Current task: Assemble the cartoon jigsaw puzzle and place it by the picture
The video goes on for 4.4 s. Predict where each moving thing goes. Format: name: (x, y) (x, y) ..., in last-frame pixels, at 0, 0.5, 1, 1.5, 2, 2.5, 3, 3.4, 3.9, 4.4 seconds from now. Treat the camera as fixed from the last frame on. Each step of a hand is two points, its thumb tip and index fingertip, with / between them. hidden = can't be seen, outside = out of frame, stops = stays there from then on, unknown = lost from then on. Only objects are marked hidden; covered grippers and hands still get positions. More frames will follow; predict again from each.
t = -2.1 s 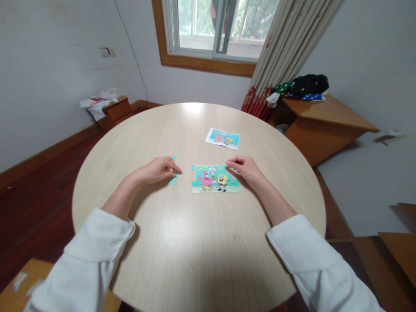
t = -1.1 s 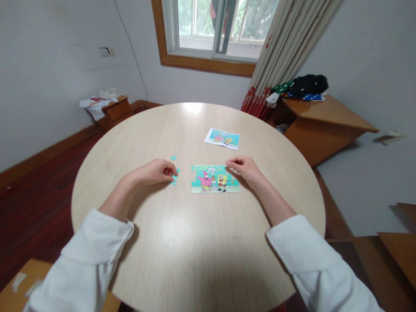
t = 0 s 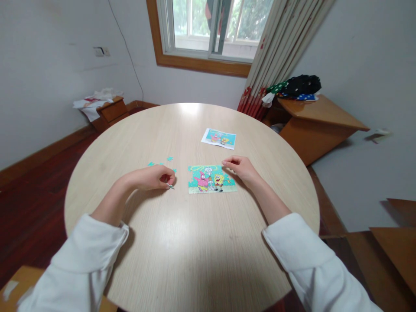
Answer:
turquoise jigsaw piece: (171, 185) (178, 166) (191, 171) (200, 174) (204, 173) (226, 162) (225, 166) stops
left hand: (170, 187)/(168, 188) (177, 168)/(177, 165) (195, 172)/(190, 171) (202, 175)/(199, 173) (199, 174)/(191, 172) (192, 172)/(191, 171) (195, 182)/(204, 178) (196, 184)/(206, 181) stops
right hand: (221, 163)/(224, 165) (221, 163)/(223, 165) (215, 162)/(214, 163) (201, 178)/(195, 171) (203, 175)/(201, 171) (225, 163)/(223, 161) (226, 167)/(223, 166) stops

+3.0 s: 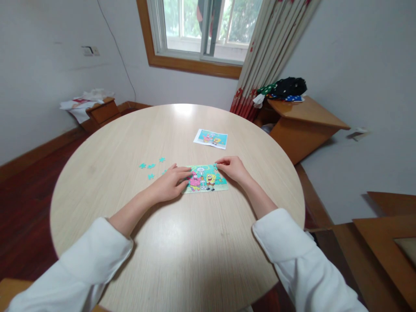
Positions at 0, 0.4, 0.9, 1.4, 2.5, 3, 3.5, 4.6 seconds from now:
left hand: (187, 182)/(196, 177) (188, 183)/(197, 180) (186, 183)/(198, 179) (186, 183)/(198, 180) (185, 184)/(197, 177) (184, 183)/(196, 178) (175, 169)/(180, 170) (143, 167)/(144, 165)

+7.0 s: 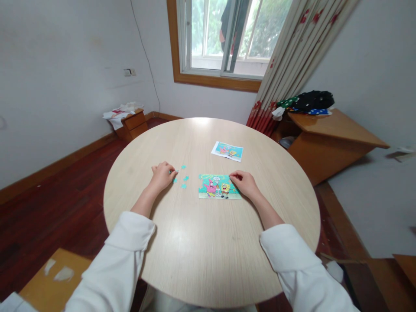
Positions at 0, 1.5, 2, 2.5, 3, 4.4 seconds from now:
turquoise jigsaw piece: (176, 172) (183, 171) (184, 173) (185, 173) (185, 169) (208, 179)
left hand: (176, 171)/(175, 174) (182, 169)/(180, 169) (186, 176)/(184, 170) (187, 175)/(186, 170) (186, 171)/(185, 167) (209, 179)/(203, 177)
right hand: (231, 177)/(229, 178) (231, 177)/(229, 178) (231, 177)/(229, 178) (231, 177)/(229, 178) (233, 175)/(230, 175) (218, 182)/(215, 179)

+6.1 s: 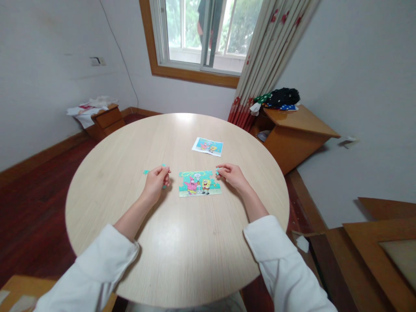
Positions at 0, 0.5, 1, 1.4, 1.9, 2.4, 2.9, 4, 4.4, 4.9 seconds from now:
left hand: (171, 167)/(169, 174) (172, 167)/(169, 175) (173, 167)/(169, 175) (172, 168)/(170, 175) (172, 167)/(169, 174) (172, 167)/(169, 175) (165, 165)/(164, 170) (141, 166)/(141, 165) (145, 174)/(146, 171) (145, 173)/(144, 171)

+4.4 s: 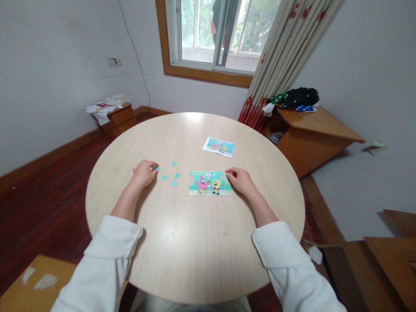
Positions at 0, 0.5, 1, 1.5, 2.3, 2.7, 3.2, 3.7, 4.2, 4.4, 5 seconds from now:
turquoise jigsaw piece: (158, 168) (157, 168) (162, 163) (172, 166) (176, 163) (183, 170) (192, 176) stops
left hand: (157, 170)/(158, 168) (157, 170)/(156, 168) (163, 166)/(162, 163) (176, 166)/(171, 164) (177, 165)/(172, 163) (184, 170)/(178, 169) (193, 175)/(188, 172) stops

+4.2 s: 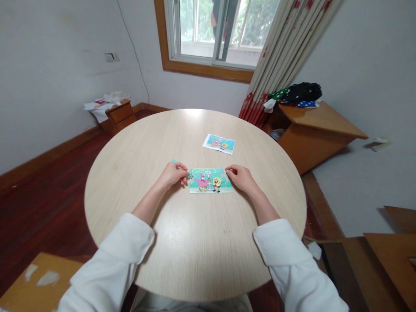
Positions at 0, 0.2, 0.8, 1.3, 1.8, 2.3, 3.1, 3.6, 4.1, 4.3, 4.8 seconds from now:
left hand: (193, 174)/(187, 171) (195, 173)/(187, 170) (193, 174)/(187, 169) (192, 175)/(187, 170) (188, 175)/(188, 171) (189, 177)/(193, 177) (187, 177)/(193, 177) (190, 177)/(190, 175) (189, 178)/(191, 175) (189, 178)/(191, 176) (194, 172)/(195, 170)

